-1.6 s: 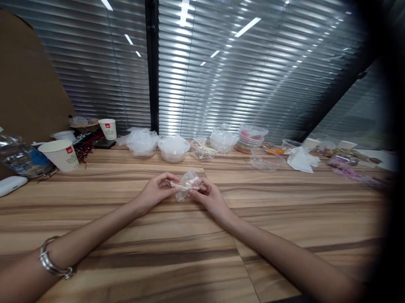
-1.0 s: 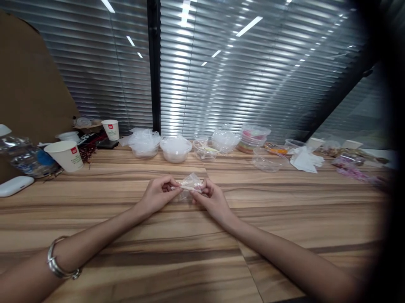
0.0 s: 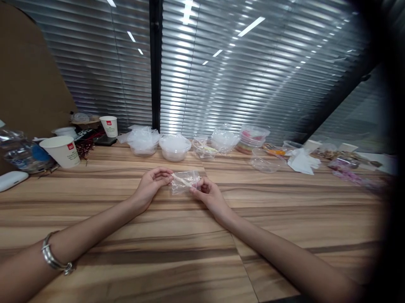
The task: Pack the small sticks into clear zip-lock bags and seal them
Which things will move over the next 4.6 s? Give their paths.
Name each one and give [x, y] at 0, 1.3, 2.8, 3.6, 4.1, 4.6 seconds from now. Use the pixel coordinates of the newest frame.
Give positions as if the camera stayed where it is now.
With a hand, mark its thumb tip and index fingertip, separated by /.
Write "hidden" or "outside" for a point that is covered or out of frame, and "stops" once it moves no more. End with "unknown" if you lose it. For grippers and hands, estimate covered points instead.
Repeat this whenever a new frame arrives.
small clear zip-lock bag with sticks: [185, 182] [181, 189] [178, 181] [184, 192] [184, 194] [185, 184]
left hand: [174, 178]/[173, 172] [173, 179]/[171, 179] [172, 177]/[172, 175] [179, 193]/[178, 191] [180, 196]/[176, 195] [177, 184]/[176, 185]
right hand: [192, 189]/[197, 189] [186, 200]/[181, 190] [188, 197]/[183, 183] [190, 199]/[185, 197] [190, 197]/[187, 195] [198, 184]/[195, 182]

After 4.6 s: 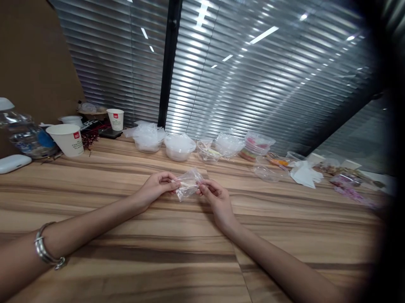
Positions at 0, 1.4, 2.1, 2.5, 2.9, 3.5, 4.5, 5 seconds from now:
small clear zip-lock bag with sticks: [189, 183] [190, 187] [191, 190] [193, 190] [193, 192] [194, 187] [194, 189] [193, 182]
left hand: [181, 183]/[180, 184] [185, 194]/[187, 178] [183, 194]/[186, 194] [186, 198]/[187, 196] [183, 200]/[184, 200] [186, 195]/[188, 192] [182, 192]/[189, 191] [181, 183]/[184, 175]
right hand: [202, 186]/[198, 183] [193, 192]/[191, 189] [192, 195]/[190, 196] [193, 193]/[192, 197] [191, 194]/[192, 199] [196, 191]/[194, 194] [196, 192]/[196, 194] [198, 188]/[196, 185]

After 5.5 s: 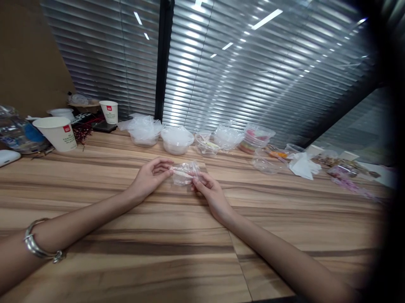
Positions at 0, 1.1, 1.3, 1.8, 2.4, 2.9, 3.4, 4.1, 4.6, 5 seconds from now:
small clear zip-lock bag with sticks: [185, 173] [183, 178] [184, 180] [184, 184] [184, 178] stops
left hand: [175, 171]/[175, 162] [181, 184]/[181, 173] [181, 182]/[180, 166] [181, 182]/[185, 177] [179, 176]/[182, 170] [179, 177]/[182, 166] stops
right hand: [195, 180]/[190, 174] [195, 182]/[197, 172] [195, 181]/[193, 174] [194, 182]/[194, 174] [200, 175]/[198, 171] [198, 178]/[197, 173] [197, 178]/[197, 175] [198, 179]/[198, 176] stops

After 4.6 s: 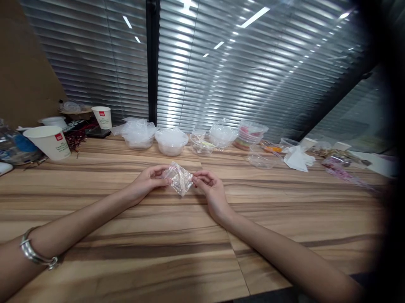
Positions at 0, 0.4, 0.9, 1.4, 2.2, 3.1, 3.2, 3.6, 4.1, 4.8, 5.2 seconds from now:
right hand: [195, 179]/[196, 176] [195, 180]/[195, 177] [194, 179]/[195, 177] [189, 181]/[188, 178] [187, 185]/[190, 192] [189, 181]/[187, 188] [188, 182]/[187, 189] [186, 185]/[186, 189] [186, 194]/[184, 199] [182, 192]/[186, 201] [183, 190]/[185, 202]

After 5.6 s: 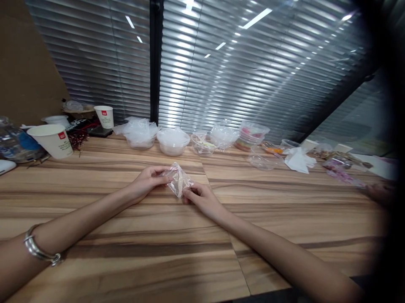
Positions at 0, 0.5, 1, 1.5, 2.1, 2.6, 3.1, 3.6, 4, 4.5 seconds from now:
small clear zip-lock bag with sticks: [178, 180] [180, 184] [181, 182] [180, 183] [181, 183] [179, 188] [176, 201] [177, 210] [178, 208] [177, 193]
left hand: [174, 179]/[178, 170] [176, 180]/[179, 171] [176, 180]/[179, 170] [176, 179]/[179, 169] [176, 180]/[179, 170] [176, 182]/[180, 175] [178, 192]/[185, 190] [180, 199]/[188, 199] [177, 198]/[187, 199] [179, 184]/[183, 178]
right hand: [184, 190]/[185, 200] [184, 195]/[185, 201] [182, 192]/[184, 201] [184, 192]/[185, 203] [182, 195]/[183, 200] [188, 183]/[184, 183] [186, 186]/[185, 190] [186, 192]/[187, 194] [185, 191]/[186, 193] [189, 182]/[188, 183]

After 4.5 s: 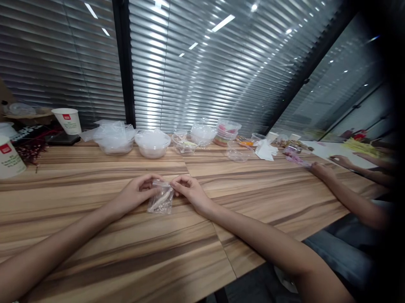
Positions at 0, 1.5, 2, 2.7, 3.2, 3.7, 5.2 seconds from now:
small clear zip-lock bag with sticks: [161, 198] [157, 181] [162, 178] [162, 180] [161, 186] [160, 184] [162, 192]
small pale stick: hidden hidden hidden [181, 171] [180, 175] [175, 181] hidden
left hand: [162, 189]/[166, 181] [151, 176]/[152, 173] [154, 176]/[156, 172] [156, 177]/[157, 173] [156, 178]/[157, 174] [156, 178]/[157, 173] [161, 198]/[168, 179]
right hand: [172, 184]/[171, 185] [171, 192]/[165, 180] [179, 177]/[177, 177] [191, 165]/[191, 168] [183, 173]/[184, 175] [179, 175]/[180, 184] [173, 191]/[179, 198]

